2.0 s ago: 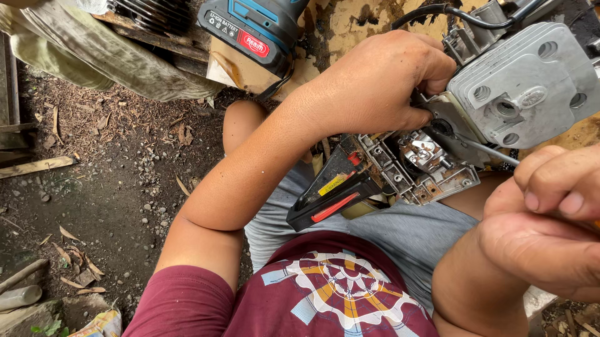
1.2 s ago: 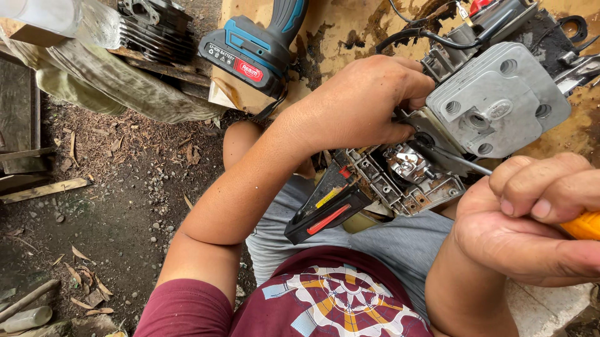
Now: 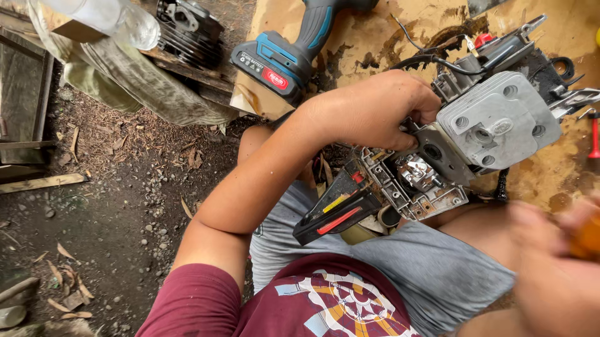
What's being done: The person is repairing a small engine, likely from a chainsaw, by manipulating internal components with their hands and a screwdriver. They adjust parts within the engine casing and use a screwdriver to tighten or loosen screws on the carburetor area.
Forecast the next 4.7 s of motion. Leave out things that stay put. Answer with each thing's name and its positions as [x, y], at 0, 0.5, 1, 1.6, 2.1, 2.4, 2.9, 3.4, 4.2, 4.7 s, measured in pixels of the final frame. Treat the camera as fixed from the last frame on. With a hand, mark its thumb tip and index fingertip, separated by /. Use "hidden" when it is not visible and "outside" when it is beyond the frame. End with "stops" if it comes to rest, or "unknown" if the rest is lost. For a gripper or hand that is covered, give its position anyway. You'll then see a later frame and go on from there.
chainsaw engine body: [455, 140] [468, 139] [469, 141] [470, 141] [466, 130] stops
orange-handled screwdriver: [583, 236] [516, 197] [515, 206] outside outside outside outside outside hidden hidden
left hand: [413, 146]/[418, 123] [414, 130]/[407, 116] [409, 119]/[406, 105] [392, 130]/[397, 107] [285, 178]/[292, 146] [279, 180]/[285, 150] [288, 179]/[292, 152] [296, 183]/[300, 159] [288, 195]/[291, 176] [376, 277]/[386, 276]
right hand: [505, 206]/[556, 207] [463, 182]/[482, 189] [469, 177]/[485, 186] [524, 218]/[559, 223] outside outside outside outside outside unknown

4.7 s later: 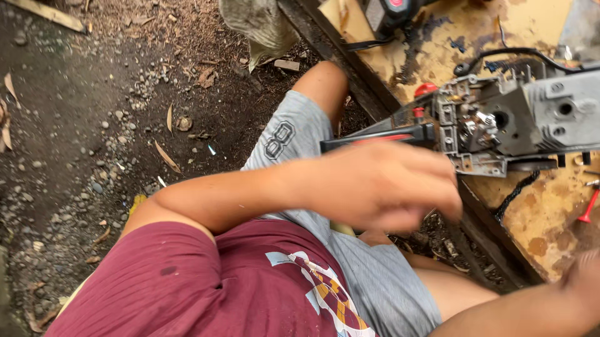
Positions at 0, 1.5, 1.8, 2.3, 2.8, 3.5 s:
chainsaw engine body: [525, 117] [525, 117] [525, 117] [525, 117] [525, 117] [555, 134]
black ring-shaped carburetor spacer: hidden [429, 229] [431, 267] outside [540, 241] [508, 237]
left hand: [416, 210]/[441, 206] [420, 228]/[424, 219] [414, 269]/[420, 258] outside [538, 174]/[588, 143] [587, 120]/outside

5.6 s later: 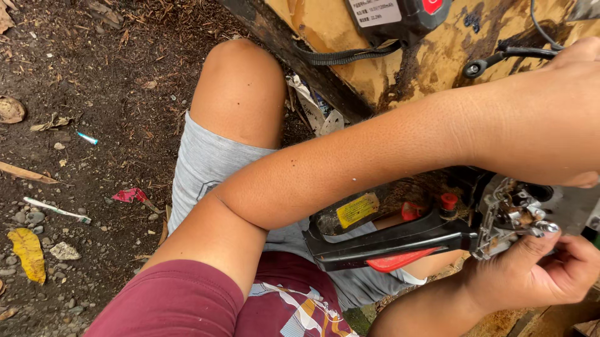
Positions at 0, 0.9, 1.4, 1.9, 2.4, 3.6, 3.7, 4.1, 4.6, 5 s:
chainsaw engine body: [562, 206] outside [599, 181] outside outside outside [599, 185] [585, 190] [536, 192] [499, 192]
black ring-shaped carburetor spacer: hidden outside [598, 215] [594, 205] [575, 192] [568, 196] [563, 199] [546, 204] [516, 199] [491, 196]
left hand: outside outside outside [599, 149]/outside outside [585, 163]/[589, 152] [579, 167]/[588, 155] [580, 170]/outside [559, 171]/[578, 161] [526, 192]/[561, 168]
right hand: [552, 226]/[550, 239] outside outside outside [579, 208]/[598, 207] [574, 210]/[592, 210] [569, 217]/[588, 209] [564, 229]/[572, 220] [530, 229]/[533, 211] [500, 227]/[510, 212]

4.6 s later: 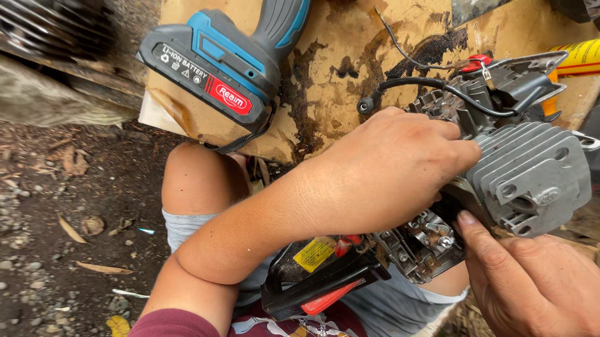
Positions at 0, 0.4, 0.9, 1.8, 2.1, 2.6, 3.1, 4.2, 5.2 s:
chainsaw engine body: [480, 192] [466, 199] [454, 199] [462, 216] [477, 220] [449, 252] [464, 222] [481, 218] [462, 212]
black ring-shaped carburetor spacer: [450, 208] [432, 208] [425, 209] [446, 226] [460, 232] [479, 232] [439, 236] [453, 224] [460, 231]
left hand: [441, 180]/[454, 166] [430, 205]/[445, 175] [420, 199]/[443, 168] [426, 208]/[433, 186] [440, 195]/[468, 162] [453, 188]/[468, 178] [432, 207]/[445, 181] [440, 213]/[457, 186] [447, 219]/[450, 195]
right hand: [480, 238]/[464, 218] [461, 237]/[453, 222] [448, 232]/[439, 218] [465, 257]/[467, 242] [472, 266]/[478, 252] [477, 257]/[488, 248] [537, 306]/[531, 299] [448, 243]/[472, 243] [439, 246]/[453, 225]

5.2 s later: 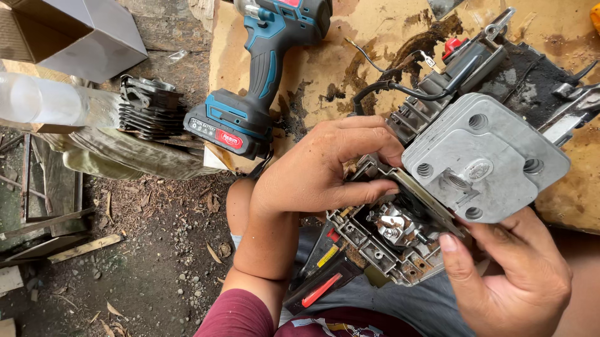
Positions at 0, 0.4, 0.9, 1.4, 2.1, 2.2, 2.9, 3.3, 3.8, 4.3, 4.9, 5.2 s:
chainsaw engine body: [441, 187] [437, 190] [420, 199] [434, 201] [432, 186] [433, 190] [420, 193] [409, 189] [415, 192] stops
black ring-shaped carburetor spacer: [412, 204] [414, 216] hidden hidden [408, 205] [411, 205] [406, 212] [394, 211] [396, 213] [392, 207] stops
left hand: [393, 193]/[386, 167] [393, 199]/[391, 174] [386, 205]/[386, 182] [392, 204]/[389, 179] [377, 197]/[366, 169] [372, 196]/[360, 169] [373, 196]/[357, 168] [373, 201]/[356, 164] [376, 200]/[361, 162] [362, 203]/[357, 169] stops
right hand: [444, 236]/[464, 209] [449, 247]/[456, 214] [436, 262]/[440, 222] [445, 248]/[458, 220] [445, 228]/[479, 224] [450, 226]/[481, 224] [441, 240]/[469, 243] [423, 226]/[446, 230] [424, 228]/[454, 234] [423, 219]/[456, 233] [426, 222]/[451, 225] [421, 217]/[448, 226]

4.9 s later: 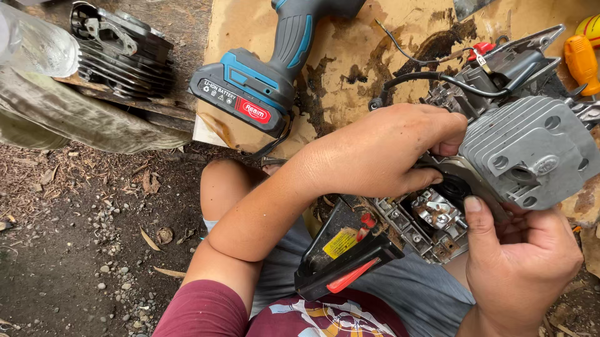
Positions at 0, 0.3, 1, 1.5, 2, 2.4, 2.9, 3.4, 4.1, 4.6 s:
chainsaw engine body: [478, 173] [480, 176] [482, 180] [485, 186] [485, 180] [482, 175] [485, 181] [486, 179] [487, 183] [469, 188]
black ring-shaped carburetor spacer: [454, 188] [454, 191] [456, 192] [463, 197] [458, 196] [452, 191] [457, 195] [459, 193] [466, 196] [444, 205]
left hand: [435, 181]/[441, 152] [435, 185]/[445, 153] [438, 182]/[442, 153] [439, 190]/[434, 161] [446, 188]/[432, 159] [441, 185]/[433, 153] [451, 189]/[445, 158] [464, 192]/[457, 157] [460, 185]/[455, 153] [442, 192]/[427, 159]
right hand: [473, 203]/[493, 205] [468, 198]/[491, 206] [478, 213]/[502, 215] [484, 222]/[512, 217] [482, 207]/[500, 203] [470, 205]/[493, 200] [467, 203]/[493, 200] [462, 204]/[493, 208] [541, 201]/[568, 194] unknown

